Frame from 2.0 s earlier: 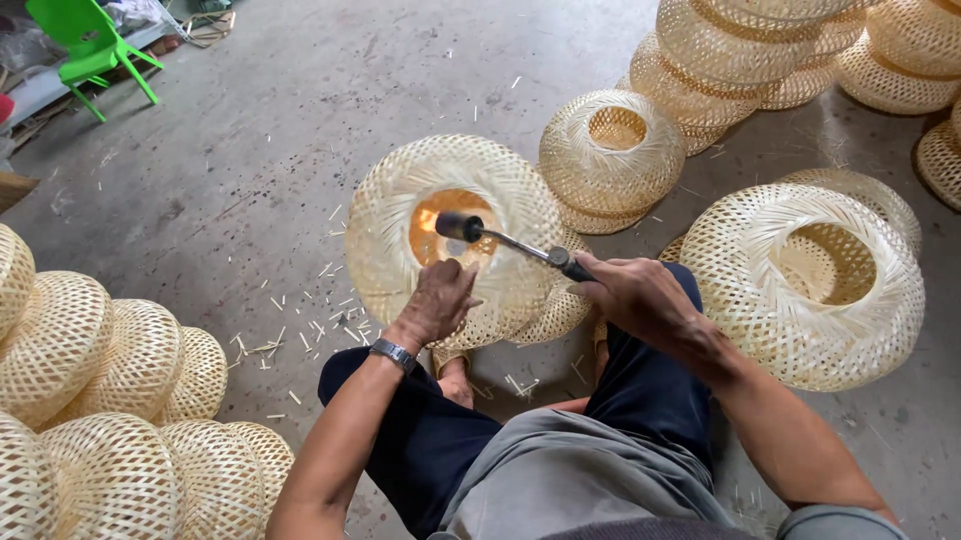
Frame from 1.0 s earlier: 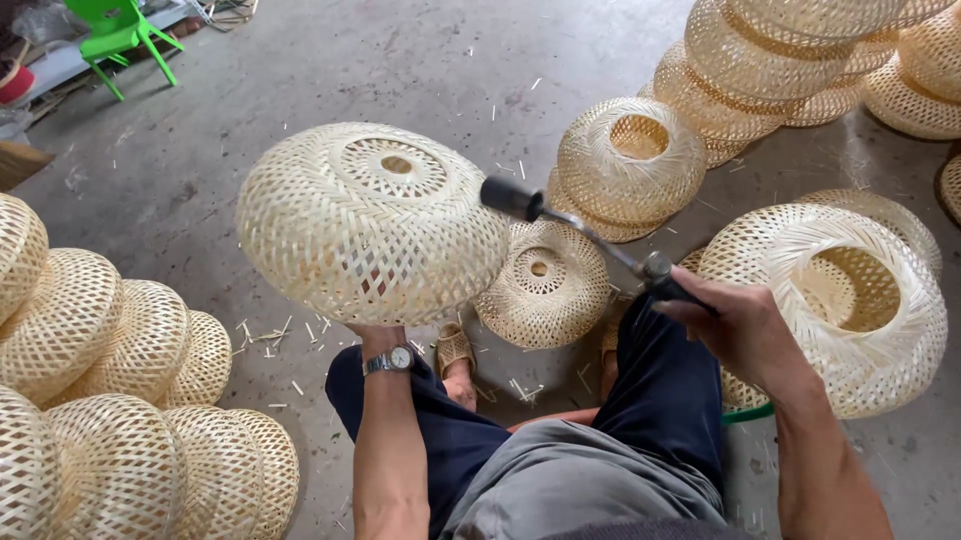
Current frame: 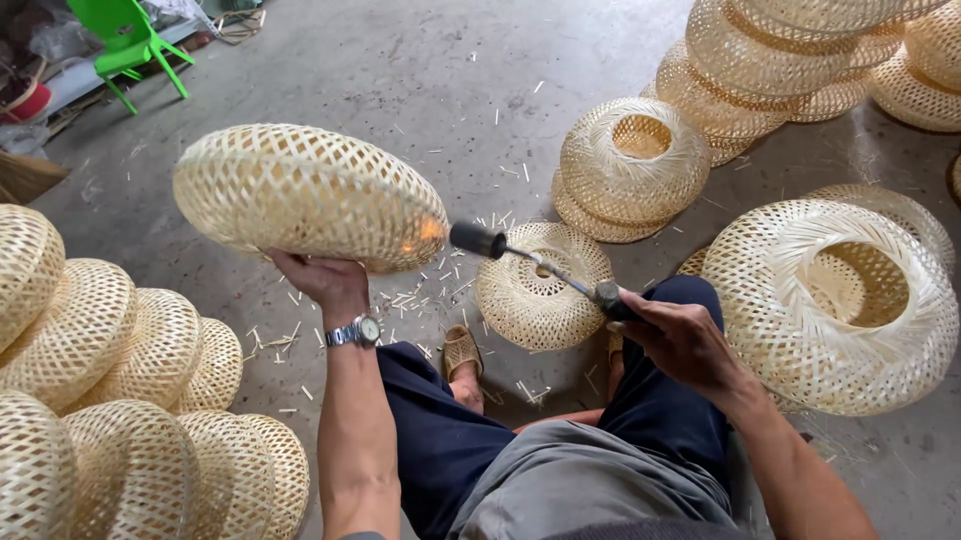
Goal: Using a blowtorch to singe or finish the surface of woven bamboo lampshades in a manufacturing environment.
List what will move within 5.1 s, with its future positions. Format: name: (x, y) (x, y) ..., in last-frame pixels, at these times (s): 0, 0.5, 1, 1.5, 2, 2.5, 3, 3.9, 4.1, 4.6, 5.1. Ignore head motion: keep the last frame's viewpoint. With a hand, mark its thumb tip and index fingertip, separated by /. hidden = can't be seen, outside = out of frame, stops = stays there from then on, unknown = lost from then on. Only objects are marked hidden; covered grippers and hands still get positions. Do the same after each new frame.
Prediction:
woven bamboo lampshade: (309, 198) (320, 173) (323, 176) (322, 193) (326, 191) (361, 217) (368, 249) (348, 202) (362, 220) (367, 190) (348, 226)
gas blowtorch with green hose: (553, 270) (548, 279) (543, 279) (546, 276) (539, 250) (497, 154) (503, 185) (515, 205) (519, 194) (516, 181) (509, 190)
left hand: (267, 251)/(280, 215) (245, 234)/(281, 195) (264, 237)/(265, 202) (267, 242)/(279, 208) (272, 235)/(291, 198) (317, 238)/(331, 219) (317, 250)/(333, 232) (312, 234)/(341, 222) (319, 235)/(340, 221) (327, 238)/(353, 242) (325, 238)/(337, 215)
right hand: (624, 332)/(618, 293) (619, 339)/(614, 299) (617, 338)/(614, 297) (614, 334)/(612, 292) (610, 306)/(612, 263) (566, 183)/(592, 171) (576, 213)/(579, 175) (597, 233)/(589, 197) (601, 231)/(596, 194) (597, 225)/(591, 187) (591, 230)/(584, 191)

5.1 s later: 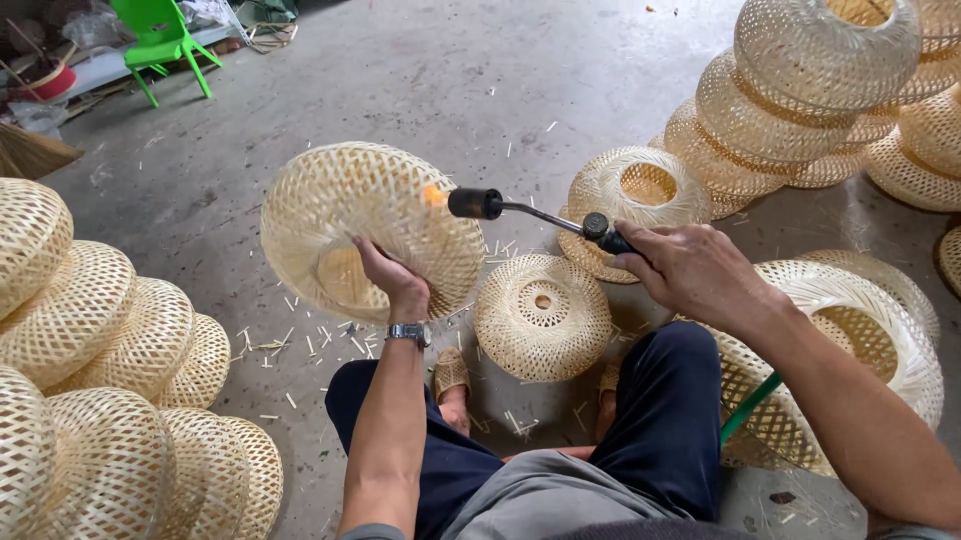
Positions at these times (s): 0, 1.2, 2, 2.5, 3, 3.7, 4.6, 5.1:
woven bamboo lampshade: (372, 233) (385, 230) (386, 220) (381, 211) (409, 212) (448, 255) (390, 272) (417, 284)
gas blowtorch with green hose: (547, 216) (535, 216) (556, 199) (585, 155) (573, 128) (651, 129) (638, 151) (609, 129)
left hand: (350, 242)/(362, 221) (413, 249)/(401, 253) (428, 253)/(412, 249) (442, 286)/(428, 277) (450, 300)/(445, 294) (386, 274)/(386, 233) (353, 311)/(369, 281) (336, 320)/(356, 288)
right hand: (624, 264)/(619, 225) (604, 252)/(604, 214) (633, 236)/(630, 202) (663, 197)/(658, 169) (640, 167)/(658, 163) (745, 180)/(741, 167) (725, 180)/(721, 163) (700, 159)/(695, 139)

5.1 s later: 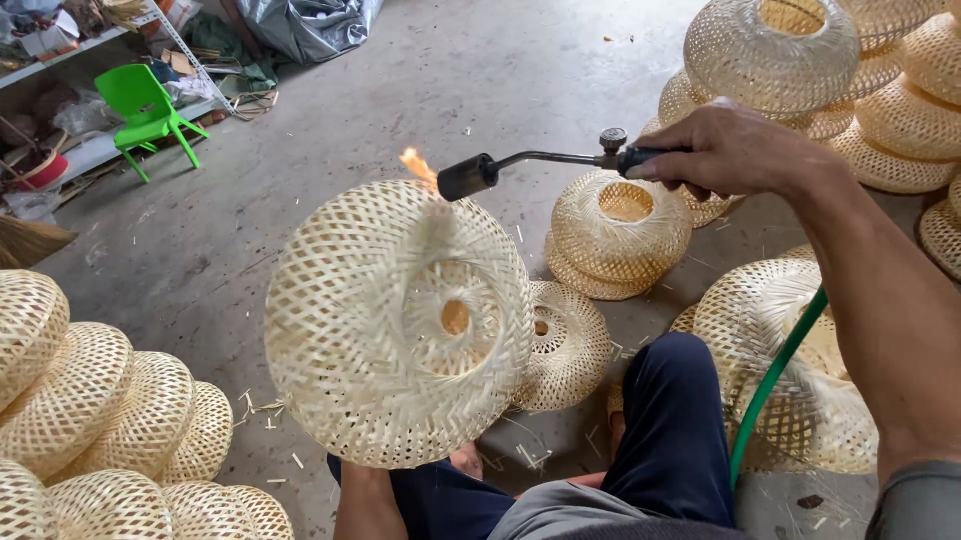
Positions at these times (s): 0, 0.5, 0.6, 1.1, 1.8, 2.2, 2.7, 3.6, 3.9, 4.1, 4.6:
woven bamboo lampshade: (398, 322) (399, 320) (393, 314) (399, 320) (378, 313) (361, 301) (354, 290) (342, 279) (336, 269) (329, 260) (338, 260)
gas blowtorch with green hose: (556, 156) (557, 180) (569, 177) (567, 173) (564, 209) (583, 216) (576, 246) (554, 260) (544, 258) (546, 246) (538, 218)
left hand: (320, 368)/(338, 334) (309, 376)/(329, 339) (307, 378)/(327, 340) (296, 382)/(319, 341) (304, 352)/(326, 311) (309, 347)/(330, 306) (298, 348)/(317, 310) (287, 329)/(301, 291) stops
right hand: (642, 174)/(636, 156) (645, 191)/(640, 175) (651, 194)/(645, 176) (644, 195)/(644, 175) (637, 224)/(635, 204) (649, 235)/(645, 220) (645, 258)/(637, 241) (626, 289)/(617, 267) (624, 284)/(609, 262) (624, 278)/(614, 252) (621, 252)/(606, 225)

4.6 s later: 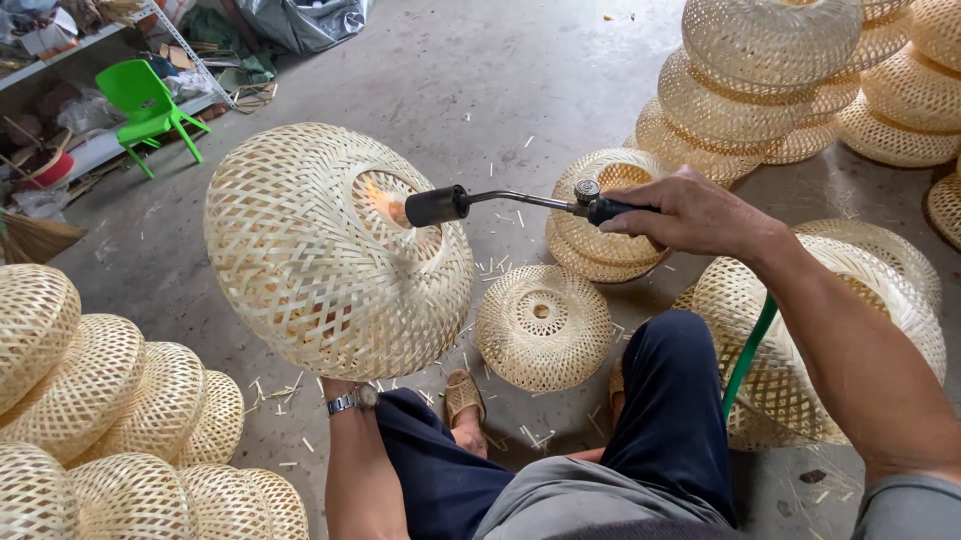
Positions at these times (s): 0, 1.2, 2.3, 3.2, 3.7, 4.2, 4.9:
woven bamboo lampshade: (338, 251) (346, 250) (343, 233) (308, 226) (323, 233) (352, 237) (341, 229)
gas blowtorch with green hose: (530, 199) (549, 260) (561, 256) (559, 277) (566, 265) (554, 291) (568, 282)
left hand: (286, 313)/(304, 277) (267, 293)/(304, 258) (273, 283)/(292, 253) (260, 296)/(280, 263) (246, 286)/(265, 246) (240, 267)/(300, 242) (254, 270)/(277, 238)
right hand: (615, 230)/(599, 203) (631, 279)/(614, 254) (633, 279)/(620, 255) (640, 301)/(628, 273) (640, 302)/(629, 270) (623, 324)/(614, 293) (642, 313)/(633, 281)

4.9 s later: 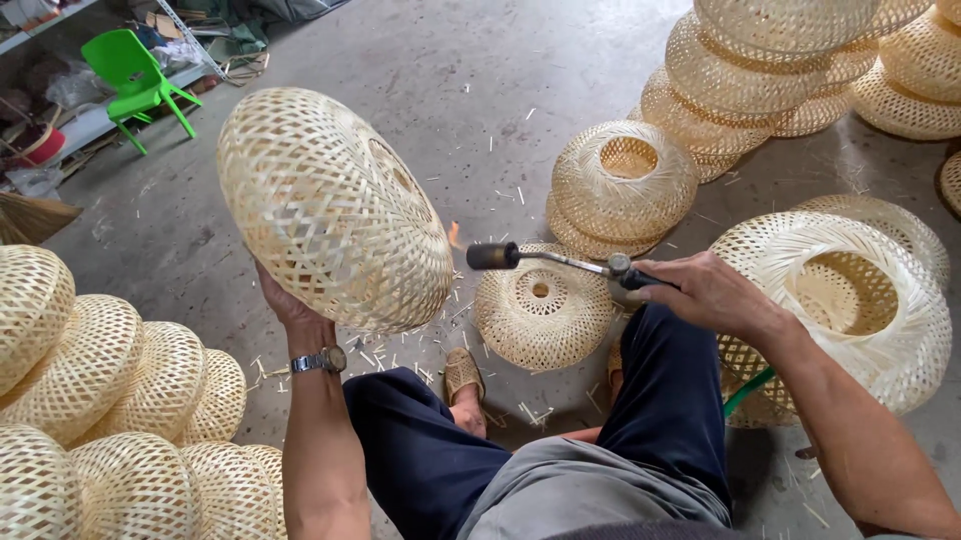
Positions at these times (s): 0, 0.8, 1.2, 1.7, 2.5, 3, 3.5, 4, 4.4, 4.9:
woven bamboo lampshade: (335, 210) (320, 239) (304, 227) (285, 227) (338, 214) (345, 223) (366, 231) (384, 243) (395, 254) (396, 284)
gas blowtorch with green hose: (568, 261) (554, 246) (551, 248) (558, 269) (549, 298) (553, 243) (559, 189) (525, 188) (540, 135) (587, 134)
left hand: (248, 254)/(270, 221) (262, 301)/(293, 263) (260, 303)/(290, 260) (244, 288)/(271, 242) (258, 255)/(280, 229) (270, 267)/(297, 244) (290, 265)/(317, 242) (298, 262)/(329, 245) (312, 263)/(344, 261) (310, 276)/(347, 261)
right hand: (643, 292)/(635, 259) (617, 286)/(614, 252) (615, 300)/(612, 264) (627, 308)/(624, 273) (626, 329)/(612, 293) (633, 277)/(621, 245) (624, 234)/(617, 205) (619, 223)/(609, 190) (620, 179)/(614, 144) (677, 162)/(669, 137)

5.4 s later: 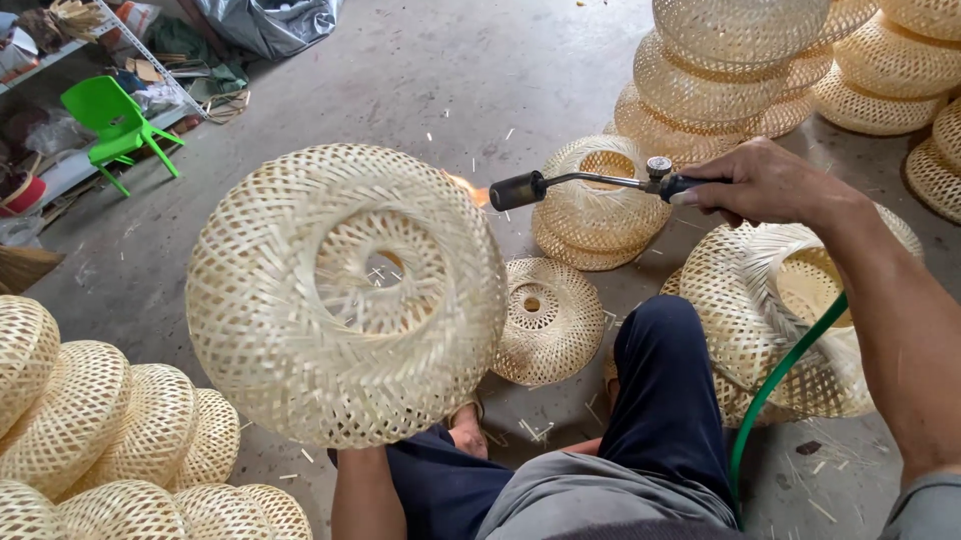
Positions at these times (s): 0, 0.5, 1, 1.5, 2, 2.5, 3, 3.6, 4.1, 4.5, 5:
woven bamboo lampshade: (345, 294) (321, 264) (334, 263) (352, 260) (303, 232) (339, 243) (331, 222) (340, 246) (361, 261) (365, 284) (293, 293)
gas blowtorch with green hose: (601, 179) (569, 271) (543, 266) (541, 258) (531, 273) (544, 269) (544, 269) (529, 259) (513, 183) (508, 101) (511, 213)
left hand: (290, 306)/(318, 275) (273, 330)/(288, 288) (274, 319)/(284, 282) (263, 287)/(299, 266) (246, 285)/(264, 251) (251, 280)/(293, 269) (239, 283)/(283, 280) (279, 287)/(309, 278) (293, 296)/(318, 308) (281, 307)/(314, 307) (264, 355)/(284, 325)
right hand: (685, 200)/(676, 184) (645, 287)/(636, 264) (628, 282)/(615, 258) (624, 276)/(610, 257) (617, 295)/(599, 269) (619, 290)/(604, 267) (623, 298)/(609, 271) (616, 285)/(599, 258) (601, 198)/(589, 181) (598, 113)/(596, 114) (593, 223)/(586, 213)

